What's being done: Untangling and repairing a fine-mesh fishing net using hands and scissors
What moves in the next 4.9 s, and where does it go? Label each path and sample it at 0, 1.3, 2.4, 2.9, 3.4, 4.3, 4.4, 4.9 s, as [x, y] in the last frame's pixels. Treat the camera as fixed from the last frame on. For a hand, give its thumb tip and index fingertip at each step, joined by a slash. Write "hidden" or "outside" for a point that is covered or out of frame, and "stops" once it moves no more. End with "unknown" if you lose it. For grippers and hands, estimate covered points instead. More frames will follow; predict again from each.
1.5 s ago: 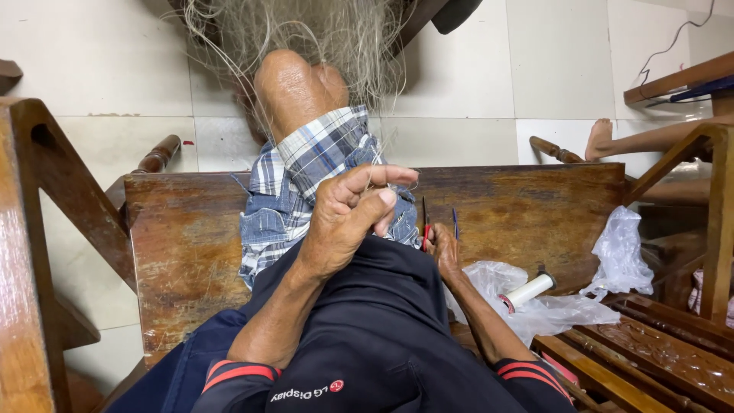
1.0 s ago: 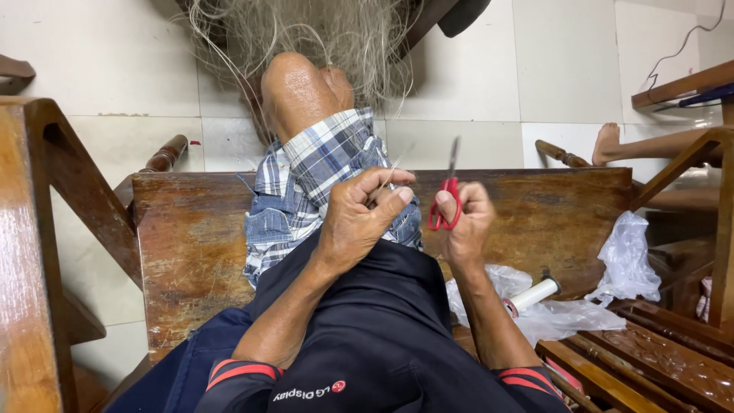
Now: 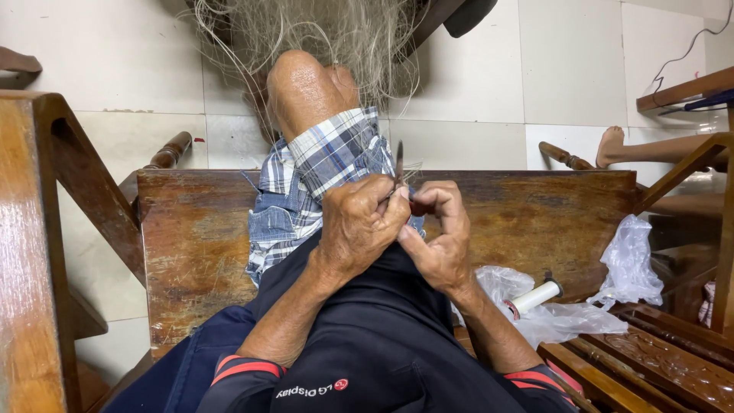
red-handled scissors: [400, 178] [430, 235] hidden [433, 242] stops
fine-mesh fishing net: [310, 40] [327, 42] [328, 51] [329, 54] [330, 46] stops
left hand: [405, 186]/[385, 211] [409, 216]/[419, 207] [390, 203]/[395, 191] [393, 203]/[392, 191] [406, 231]/[405, 217] [382, 172]/[389, 182] [379, 171]/[387, 182] [375, 173]/[382, 183]
right hand: [398, 220]/[422, 201] [426, 234]/[438, 219] [460, 165]/[447, 159] [473, 162]/[462, 156] [493, 168]/[480, 158] [484, 169]/[473, 160] stops

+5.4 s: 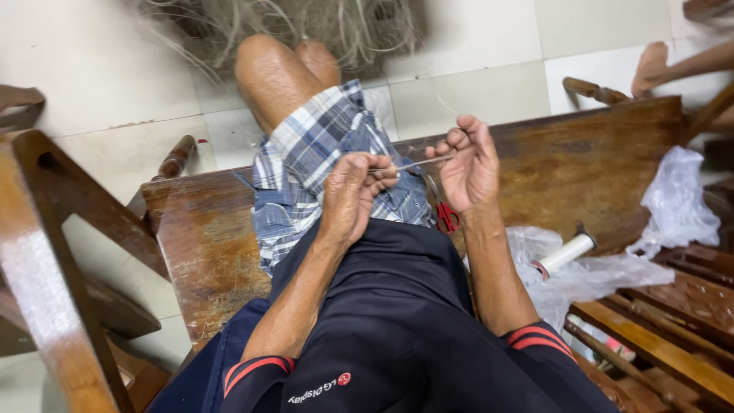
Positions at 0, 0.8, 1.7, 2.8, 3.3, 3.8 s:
fine-mesh fishing net: [292, 28] [273, 19] [265, 12] outside outside outside
left hand: [361, 159]/[374, 160] [390, 160]/[405, 158] [157, 158]/[168, 142] outside unknown
right hand: [483, 126]/[461, 118] [457, 141]/[442, 142] [525, 124]/[508, 123] [527, 114]/[520, 120] [485, 125]/[484, 124] [468, 128]/[463, 124]

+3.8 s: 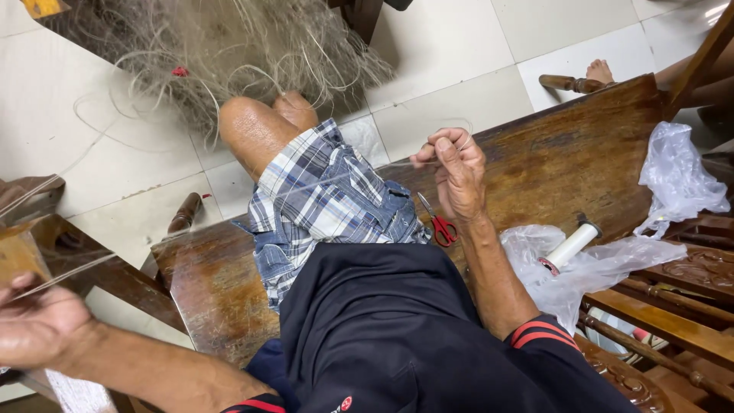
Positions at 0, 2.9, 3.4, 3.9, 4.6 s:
fine-mesh fishing net: [247, 55] [226, 36] [196, 61] [232, 28] [267, 1]
right hand: [439, 141]/[434, 138] [551, 62]/[545, 73] [435, 120]/[442, 124] [438, 119]/[433, 116] [441, 188]/[405, 194]

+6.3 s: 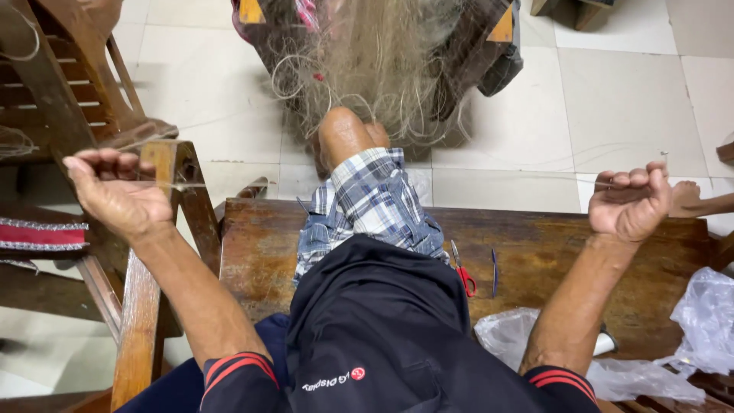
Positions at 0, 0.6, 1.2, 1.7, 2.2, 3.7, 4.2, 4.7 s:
fine-mesh fishing net: [373, 69] [373, 74] [360, 75] [370, 85] [371, 84] [376, 80] [364, 88] [351, 97]
left hand: [71, 159]/[93, 157] [46, 172]/[60, 135] [115, 132]/[136, 79] [483, 242]/[513, 212] [389, 153]/[415, 172] unknown
right hand: [655, 168]/[654, 165] [563, 172]/[560, 173] [495, 201]/[473, 189] [540, 221]/[498, 181] [655, 229]/[597, 202] [727, 163]/[691, 134] unknown

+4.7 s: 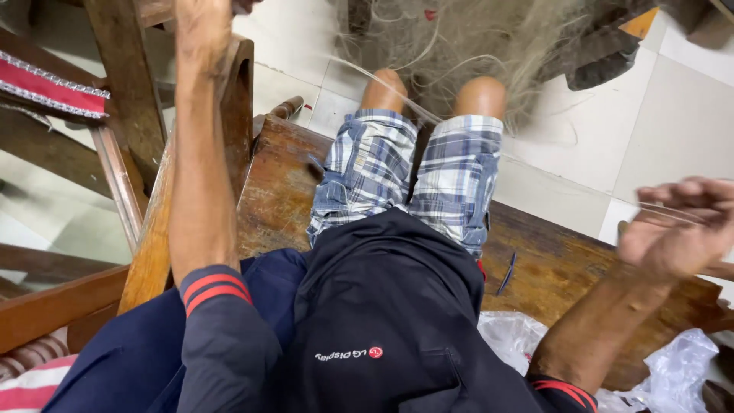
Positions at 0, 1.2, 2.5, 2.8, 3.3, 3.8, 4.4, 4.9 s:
fine-mesh fishing net: [470, 52] outside outside outside outside outside outside [454, 18]
right hand: outside/[707, 192] [697, 148]/[658, 138] outside/[718, 190] outside/[713, 222] outside [595, 188]/[584, 190] [553, 179]/[554, 177] [439, 192]/[380, 178]

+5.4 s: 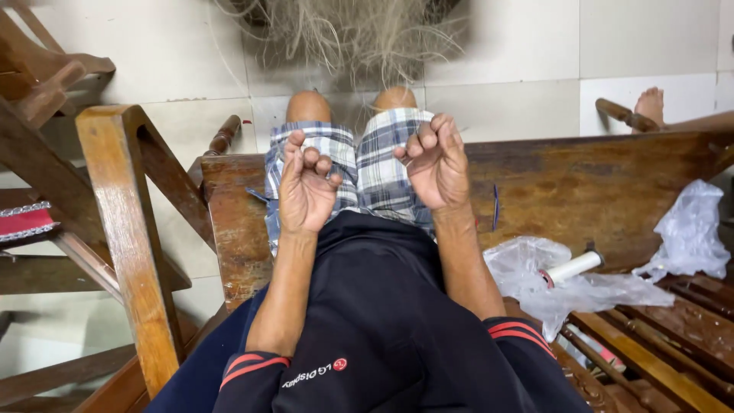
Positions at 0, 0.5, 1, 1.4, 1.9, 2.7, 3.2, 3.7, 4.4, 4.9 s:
fine-mesh fishing net: [344, 34] [359, 42] [368, 33] [364, 35] [354, 46] [350, 55] [346, 58] [352, 57] [343, 61] [337, 47]
left hand: [298, 154]/[300, 136] [382, 151]/[401, 140] [364, 126]/[375, 130] [345, 120]/[360, 117] [284, 120]/[305, 113] [306, 140]/[313, 139] [304, 135]/[311, 134] [238, 122]/[244, 121] [241, 125]/[247, 123] [260, 131]/[266, 131]
right hand: [447, 126]/[440, 127] [514, 116]/[505, 112] [564, 113]/[556, 110] [589, 113]/[581, 109] [554, 113]/[546, 109] [473, 137]/[442, 126] [377, 200]/[366, 196] [448, 178]/[438, 183] [494, 176]/[486, 182] [541, 163]/[529, 168]

